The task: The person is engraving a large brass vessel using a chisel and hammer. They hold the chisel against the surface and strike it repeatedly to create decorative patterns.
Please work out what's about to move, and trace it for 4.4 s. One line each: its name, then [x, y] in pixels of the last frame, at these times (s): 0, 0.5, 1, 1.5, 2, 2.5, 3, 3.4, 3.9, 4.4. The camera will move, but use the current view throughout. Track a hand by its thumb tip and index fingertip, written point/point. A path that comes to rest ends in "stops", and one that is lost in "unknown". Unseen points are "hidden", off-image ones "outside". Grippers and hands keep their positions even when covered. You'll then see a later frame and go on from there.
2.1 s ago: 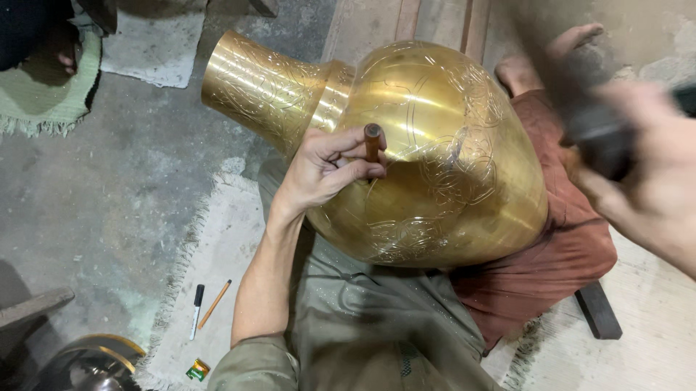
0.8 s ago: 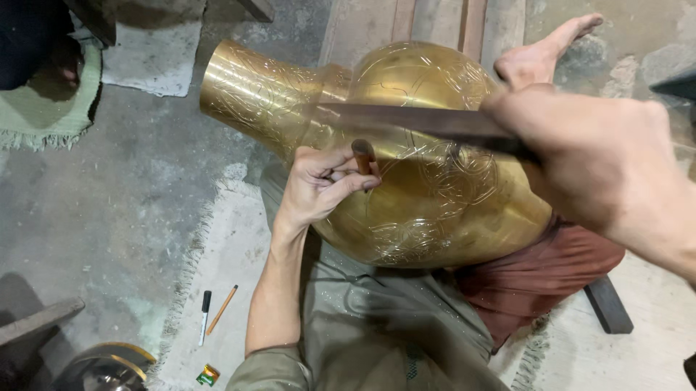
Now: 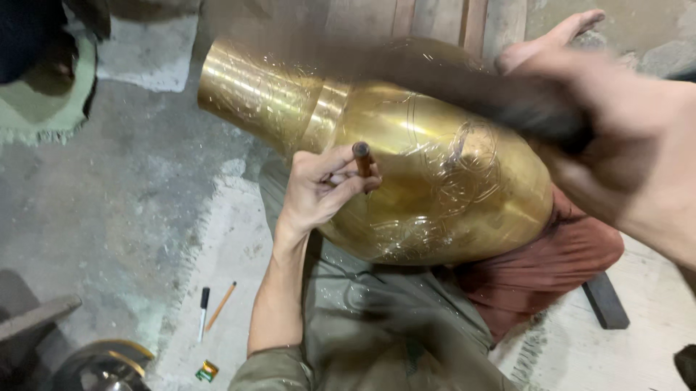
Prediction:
orange-handled chisel: [363, 164] [365, 176] [368, 172] [369, 182] [369, 183] [370, 190] [371, 197] [370, 203] [265, 192] [230, 151]
wooden striking stick: [457, 87] [442, 145] [458, 82] [439, 152] [478, 69] [435, 166] [440, 166] [424, 171] [641, 130] [605, 292]
left hand: [361, 177]/[369, 151] [365, 184]/[369, 161] [363, 183]/[373, 165] [370, 189]/[375, 180] [369, 188]/[374, 178] [374, 199]/[375, 190] [379, 203]/[378, 194] [373, 207]/[377, 199] [280, 189]/[273, 186] [235, 135]/[235, 133]
right hand: [511, 126]/[521, 72] [509, 134]/[496, 97] [516, 140]/[522, 89] [505, 136]/[486, 122] [493, 141]/[476, 93] [504, 139]/[467, 124] [501, 151]/[468, 124] [506, 160]/[473, 130] [554, 196]/[578, 191] [564, 285]/[586, 284]

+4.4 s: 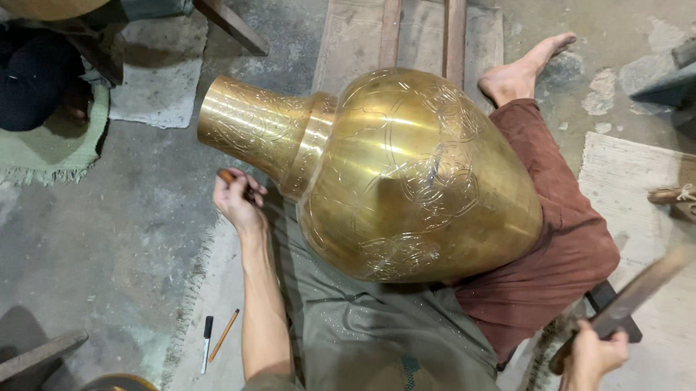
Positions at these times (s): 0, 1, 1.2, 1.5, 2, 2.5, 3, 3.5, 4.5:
large brass vase: [391, 172] [385, 180] [384, 182] [382, 183] [380, 179] [387, 172] stops
orange-handled chisel: [234, 181] hidden hidden hidden hidden [242, 186] [298, 163] [360, 134] [399, 149]
wooden striking stick: [622, 307] hidden hidden hidden hidden hidden [531, 338] [630, 307] [521, 196]
left hand: [239, 166]/[239, 163] [221, 122]/[262, 106] [226, 126]/[267, 108] [213, 136]/[256, 113] [193, 133]/[235, 96] [247, 171]/[255, 162] [315, 176]/[310, 150] [375, 154]/[376, 119] [398, 171]/[418, 126]
right hand: [579, 302]/[601, 299] [517, 239]/[572, 209] [466, 251]/[509, 192] [477, 237]/[512, 183] [496, 168]/[505, 138] [543, 218]/[565, 205] [513, 313]/[553, 318] [600, 298]/[606, 291] [484, 264]/[498, 260]

